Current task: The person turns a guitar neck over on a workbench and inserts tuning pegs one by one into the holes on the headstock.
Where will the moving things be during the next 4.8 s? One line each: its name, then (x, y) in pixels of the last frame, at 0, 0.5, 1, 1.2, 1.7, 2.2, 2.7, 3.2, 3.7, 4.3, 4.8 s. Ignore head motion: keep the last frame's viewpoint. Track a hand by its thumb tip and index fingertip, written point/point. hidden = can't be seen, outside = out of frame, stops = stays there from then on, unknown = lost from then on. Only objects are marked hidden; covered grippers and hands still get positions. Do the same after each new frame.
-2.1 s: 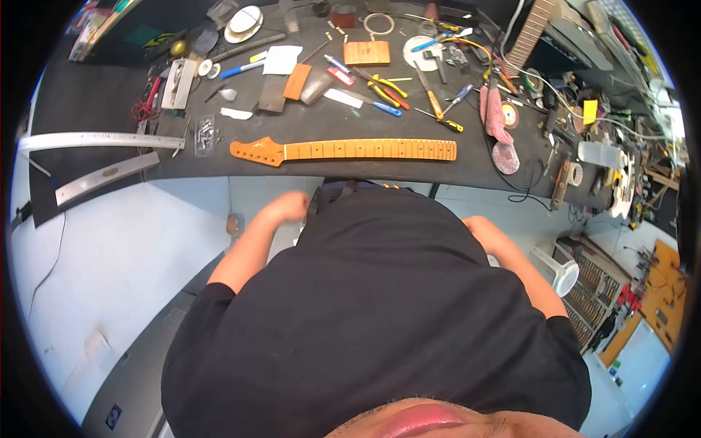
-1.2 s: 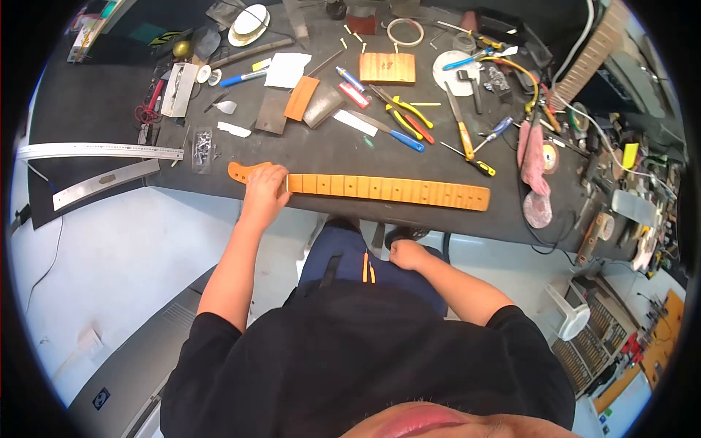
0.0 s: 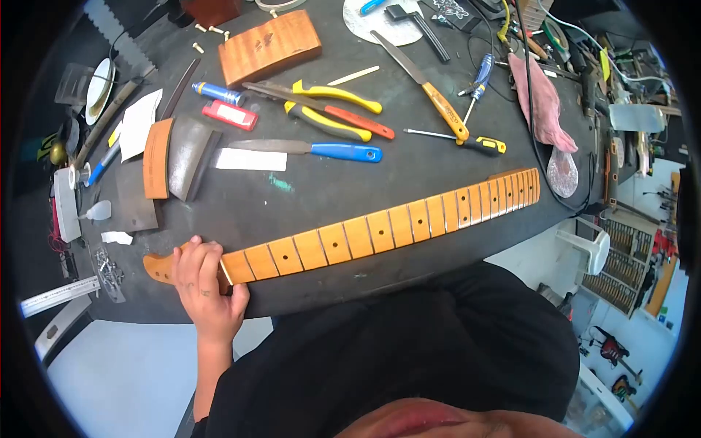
wooden guitar neck: (356, 238) (322, 231) (317, 233) (319, 232) (321, 226) (318, 223) (291, 212) (301, 218) (301, 223) (286, 227) (285, 226)
left hand: (230, 279)/(218, 247) (240, 287)/(208, 259) (243, 297)/(209, 264) (241, 293)/(210, 263) (235, 289)/(210, 264) (236, 289)/(212, 271) (181, 314)/(154, 307) (116, 285)/(105, 283) (122, 279)/(117, 272) stops
right hand: (325, 229)/(324, 220) (386, 234)/(385, 223) (448, 289)/(449, 282) (445, 285)/(447, 278) (433, 278)/(435, 271) (437, 327)/(440, 311) (262, 292)/(254, 295) (277, 285)/(254, 283) (280, 291)/(251, 285) (271, 296)/(233, 270) (271, 282)/(237, 258)

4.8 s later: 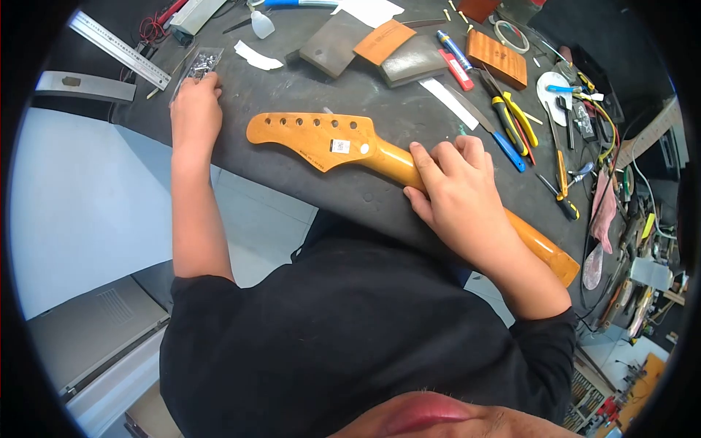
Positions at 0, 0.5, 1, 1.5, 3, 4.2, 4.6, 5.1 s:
chrome tuning peg: hidden (343, 99) (360, 112) (358, 116) (352, 154) (413, 192) (411, 216) (412, 202)
left hand: (215, 88)/(215, 84) (336, 113)/(339, 102) (350, 121)/(351, 115) (354, 125)/(369, 112) (366, 162)/(380, 122) (405, 200)/(426, 167) (412, 229)/(432, 215) (410, 218)/(426, 204)
right hand: (419, 191)/(419, 149) (418, 191)/(420, 148) (420, 192)/(423, 151) (419, 191)/(421, 150) (419, 190)/(418, 146) (421, 205)/(424, 186) (427, 226)/(424, 205) (424, 211)/(427, 197)

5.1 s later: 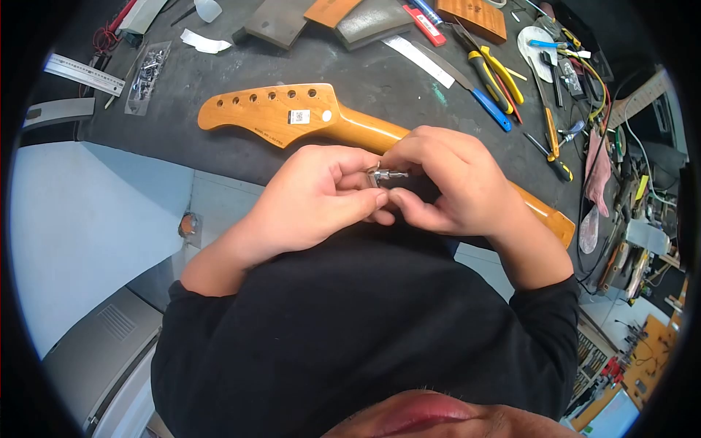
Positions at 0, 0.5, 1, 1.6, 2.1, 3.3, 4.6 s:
chrome tuning peg: (382, 175) (390, 169) (387, 160) (254, 77) hidden hidden (307, 91)
left hand: (382, 195)/(399, 176) (395, 188)/(406, 174) (388, 179)/(402, 152) (253, 78)/(267, 39) (306, 99)/(315, 88) (309, 104)/(320, 91) (150, 80)/(149, 62)
right hand: (397, 186)/(398, 169) (399, 174)/(401, 162) (408, 163)/(418, 158) (400, 157)/(418, 161) (396, 164)/(415, 162) stops

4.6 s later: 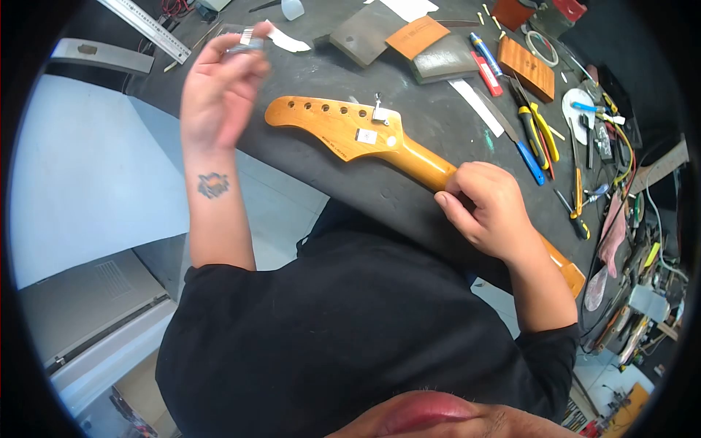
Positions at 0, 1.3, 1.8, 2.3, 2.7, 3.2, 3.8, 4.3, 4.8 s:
wooden guitar neck: (438, 174) (435, 160) stops
chrome tuning peg: (248, 43) (451, 198) (456, 203) (454, 198) (450, 193) (447, 188) (456, 184) (451, 191) (448, 188)
left hand: (237, 56)/(240, 39) (439, 217)/(450, 193) (440, 212)/(452, 191) (434, 187)/(446, 182) (435, 181)/(446, 182) (434, 174)/(444, 174) (438, 211)/(454, 177) (441, 204)/(452, 188) (441, 202)/(450, 176)
right hand: (443, 199)/(459, 198) (456, 204)/(465, 199) (464, 184)/(460, 183) (459, 193)/(454, 179) (463, 197)/(455, 178) (460, 194)/(455, 179) (465, 187)/(470, 178) (454, 205)/(467, 197) (453, 200)/(463, 189)

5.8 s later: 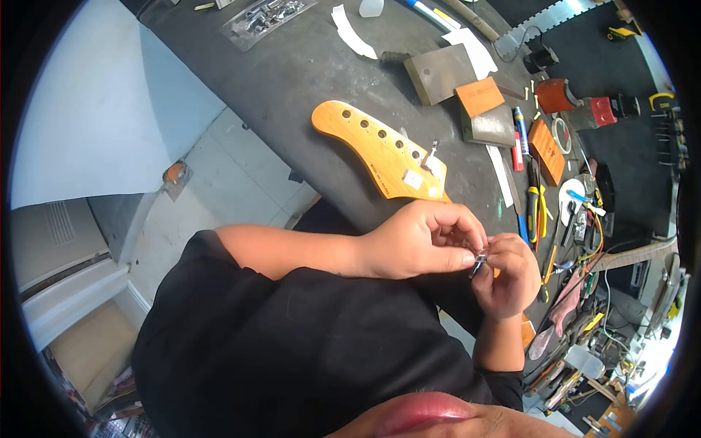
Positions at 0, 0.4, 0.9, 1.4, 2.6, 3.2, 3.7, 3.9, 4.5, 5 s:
chrome tuning peg: (479, 264) (470, 260) (485, 235) (485, 236) (487, 249) (486, 248) (484, 242) (429, 123) (281, 77) (281, 77)
left hand: (465, 265)/(478, 250) (464, 281)/(472, 260) (469, 244)/(490, 219) (474, 233)/(489, 229) (475, 242)/(481, 255) (473, 237)/(478, 254) (471, 237)/(472, 254) (411, 115)/(418, 131) (259, 11)/(249, 13) (253, 2)/outside
right hand: (480, 254)/(492, 259) (466, 253)/(483, 257) (500, 237)/(498, 242) (491, 243)/(494, 248) (489, 251)/(493, 252) (486, 252)/(491, 253) (491, 245)/(493, 249) (493, 246)/(492, 251) (489, 246)/(488, 253) unknown

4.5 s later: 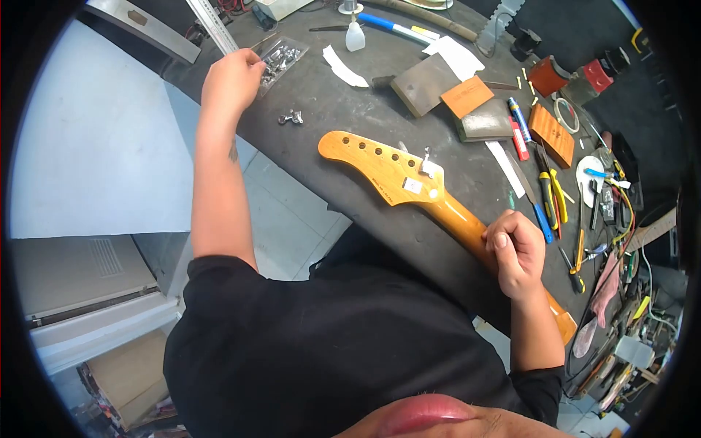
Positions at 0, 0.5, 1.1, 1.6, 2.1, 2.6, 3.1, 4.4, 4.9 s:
chrome tuning peg: hidden hidden (488, 202) (493, 219) (496, 222) (495, 231) (482, 265) (483, 240) (478, 242)
left hand: (262, 65)/(255, 67) (256, 58)/(253, 52) (482, 192)/(487, 187) (483, 219)/(496, 208) (483, 225)/(493, 214) (479, 226)/(495, 219) (470, 262)/(483, 253) (469, 247)/(477, 231) (464, 245)/(470, 233)

